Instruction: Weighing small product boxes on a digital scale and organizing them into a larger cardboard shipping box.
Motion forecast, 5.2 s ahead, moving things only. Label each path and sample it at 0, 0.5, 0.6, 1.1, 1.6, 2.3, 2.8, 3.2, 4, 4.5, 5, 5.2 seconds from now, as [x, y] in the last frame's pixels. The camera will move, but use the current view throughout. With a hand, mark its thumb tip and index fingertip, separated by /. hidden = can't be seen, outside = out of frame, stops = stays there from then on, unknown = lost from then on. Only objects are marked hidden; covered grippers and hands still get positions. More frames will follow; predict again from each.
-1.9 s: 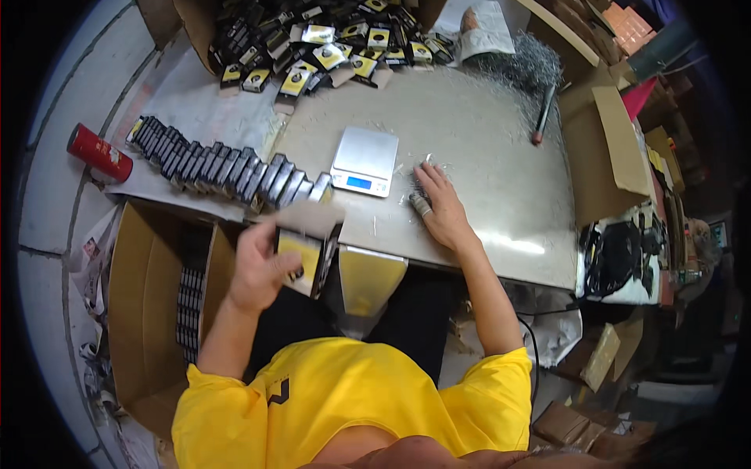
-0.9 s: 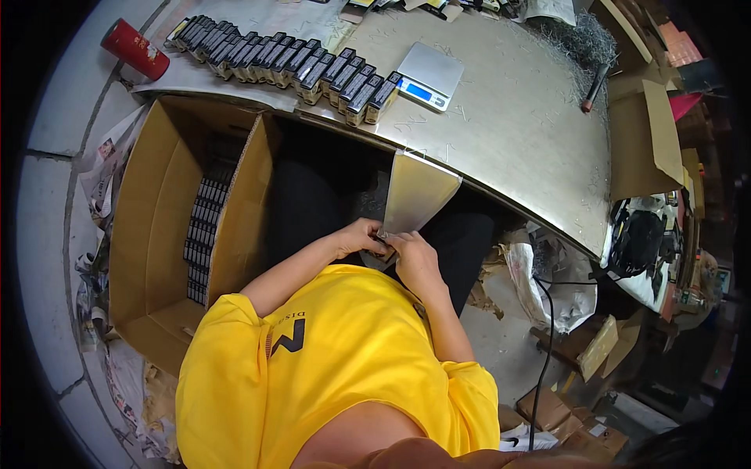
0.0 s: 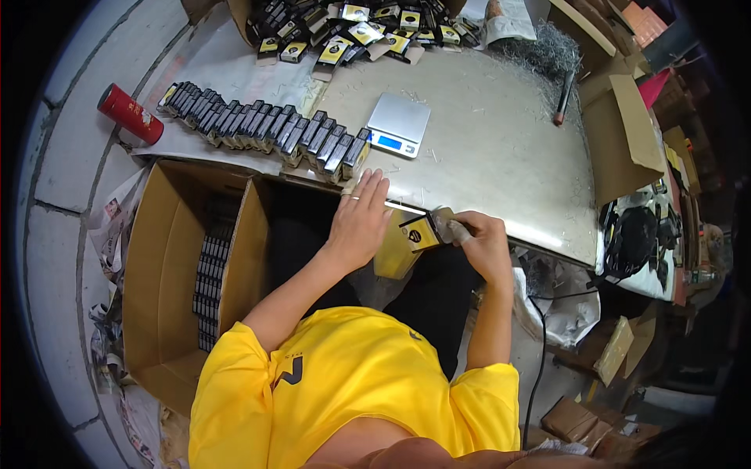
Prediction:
small yellow and black box: [420, 231] [402, 107] [394, 107] [394, 107] [398, 109] [411, 207] [393, 260] [388, 265] [375, 258] [380, 274] [392, 252] [408, 202]
left hand: [388, 213]/[387, 184] [400, 209]/[410, 186] [380, 189]/[392, 157] [360, 161]/[367, 145] [396, 111]/[398, 75] [409, 220]/[399, 167] [398, 273]/[389, 239] [398, 270]/[384, 210] [374, 235]/[380, 226] [363, 241]/[394, 268] [389, 258]/[392, 234] [395, 226]/[400, 175]
right hand: [461, 219]/[460, 213] [438, 111]/[440, 113] [442, 118]/[446, 118] [453, 196]/[444, 173] [454, 196]/[444, 172] [428, 196]/[434, 172] [410, 238]/[396, 224] [403, 246]/[399, 238] [398, 265]/[406, 230] [393, 274]/[393, 258] [416, 267]/[423, 247] [450, 252]/[455, 239]

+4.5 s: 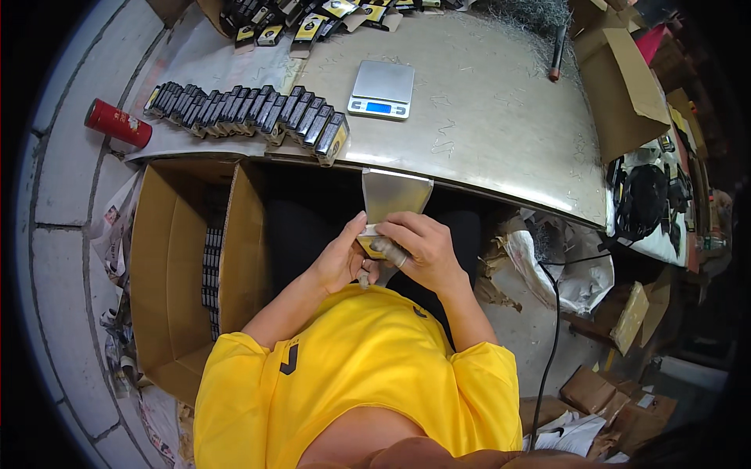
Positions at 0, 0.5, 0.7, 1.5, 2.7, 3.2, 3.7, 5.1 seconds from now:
small yellow and black box: [373, 244] [381, 219] [392, 164] [344, 138] stops
small yellow and black box: [310, 28] [310, 28] [310, 28] [310, 28] [378, 263] stops
left hand: [353, 211]/[389, 236] [379, 225]/[382, 201] [382, 191]/[380, 137] [318, 44]/[304, 28] [379, 265]/[385, 253] [379, 272]/[393, 246] [385, 250]/[389, 243] [385, 251]/[390, 247]
right hand: [385, 242]/[383, 225] [408, 232]/[413, 210] [443, 214]/[447, 199] [506, 58]/[518, 49] [420, 142]/[416, 113] [423, 247]/[403, 221] [431, 173]/[423, 156] [423, 143]/[413, 119]

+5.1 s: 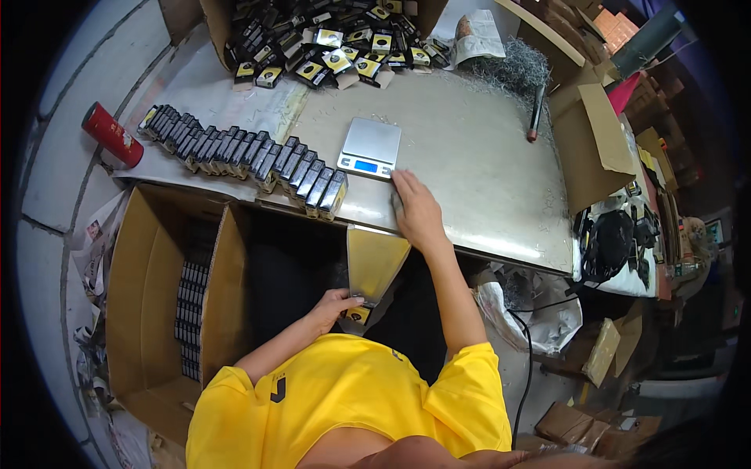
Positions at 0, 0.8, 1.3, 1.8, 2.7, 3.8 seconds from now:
small yellow and black box: [358, 312] [360, 312] [376, 137] [373, 135] [373, 135] [360, 276]
handful of metal pins: hidden hidden hidden [470, 80] [448, 174] [448, 174]
left hand: [361, 299]/[366, 296] [361, 307]/[368, 298] [340, 276]/[347, 271] [292, 273]/[303, 276] [348, 161]/[342, 143] [371, 282]/[361, 256]
right hand: [403, 201]/[396, 177] [378, 301]/[373, 291] [405, 139]/[404, 141] [462, 84]/[468, 73] [452, 200]/[448, 183] [372, 242]/[361, 216]

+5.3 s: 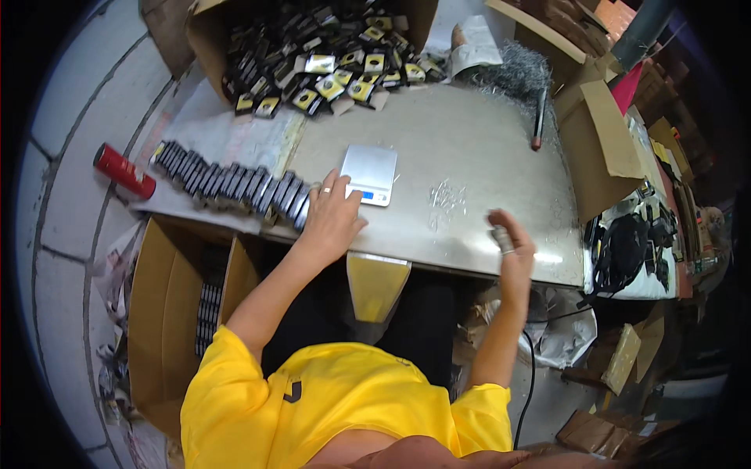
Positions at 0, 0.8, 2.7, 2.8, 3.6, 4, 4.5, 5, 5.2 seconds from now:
small yellow and black box: [334, 211] [340, 226] stops
small yellow and black box: [330, 88] [305, 89] [362, 332] [360, 335] [361, 331] [375, 175] [358, 159] stops
left hand: [361, 221]/[359, 198] [320, 92]/[317, 74] [369, 328]/[373, 319] [369, 331]/[373, 322] [364, 326]/[370, 317] [321, 307]/[325, 294] [345, 244]/[349, 220] [313, 187]/[313, 170] [348, 155]/[340, 132]
right hand: [496, 226]/[496, 211] [525, 145]/[529, 134] [381, 326]/[369, 309] [381, 322]/[369, 305] [382, 323]/[376, 313] [407, 181]/[404, 178] [380, 251]/[369, 233] [420, 241]/[405, 217] [421, 242]/[405, 216]

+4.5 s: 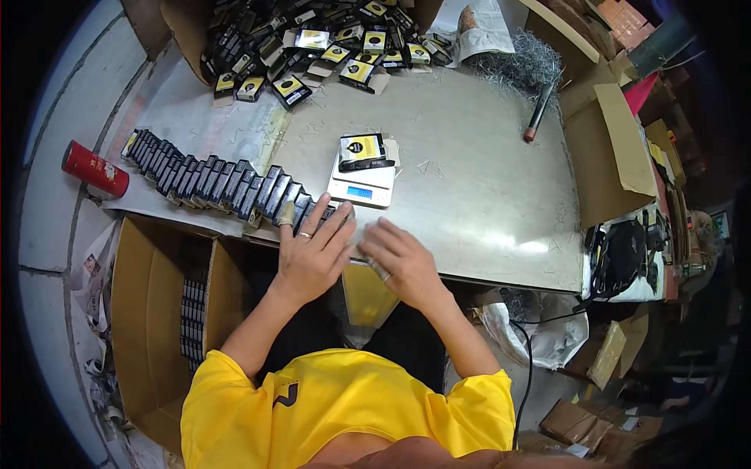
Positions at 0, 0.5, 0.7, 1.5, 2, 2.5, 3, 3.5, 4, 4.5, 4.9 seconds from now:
small yellow and black box: [363, 151] [363, 151] [364, 152] [392, 279] [364, 329] [359, 333] [355, 333] [370, 325] [352, 335] stops
left hand: [346, 249]/[351, 223] [310, 186]/[311, 166] [351, 147]/[342, 118] [399, 291]/[379, 233] [370, 327]/[361, 300] [366, 337]/[351, 298] [345, 329]/[339, 291] [367, 335]/[362, 298] [364, 337]/[340, 285] [365, 343]/[352, 290] [366, 339]/[348, 292]
right hand: [383, 255]/[372, 236] [426, 243]/[411, 217] [427, 244]/[411, 216] [435, 240]/[409, 206] [373, 304]/[368, 273] [380, 308]/[372, 301] [387, 303]/[382, 297] [382, 295]/[377, 281] [361, 323]/[357, 311] [369, 340]/[359, 323] [367, 330]/[366, 313]

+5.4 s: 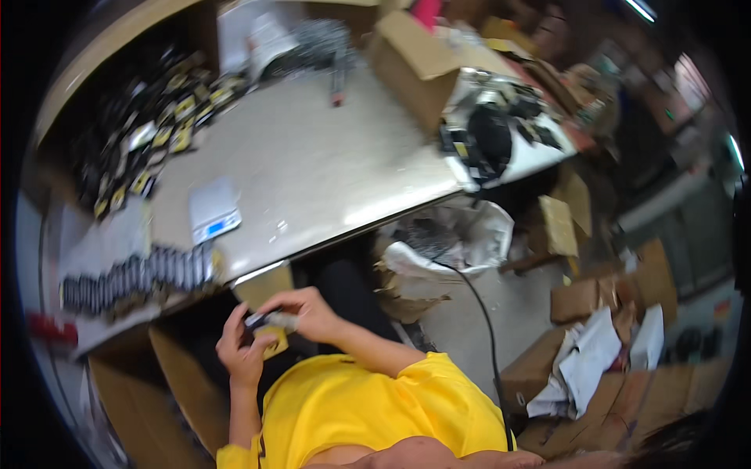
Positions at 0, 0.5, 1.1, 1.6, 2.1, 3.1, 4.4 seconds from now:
small yellow and black box: [269, 337] [271, 333] [270, 324] [343, 204] [300, 258] [233, 254] [237, 246]
left hand: [276, 331]/[246, 304] [266, 324]/[237, 299] [263, 313]/[245, 295] [246, 306]/[246, 293] [287, 304]/[259, 265] [213, 300]/[209, 293] [110, 270]/[103, 275]
right hand: [271, 319]/[262, 311] [272, 321]/[260, 309] [269, 314]/[259, 298] [348, 211]/[352, 192] [319, 251]/[304, 237] [246, 280]/[244, 262] [228, 256]/[241, 228]

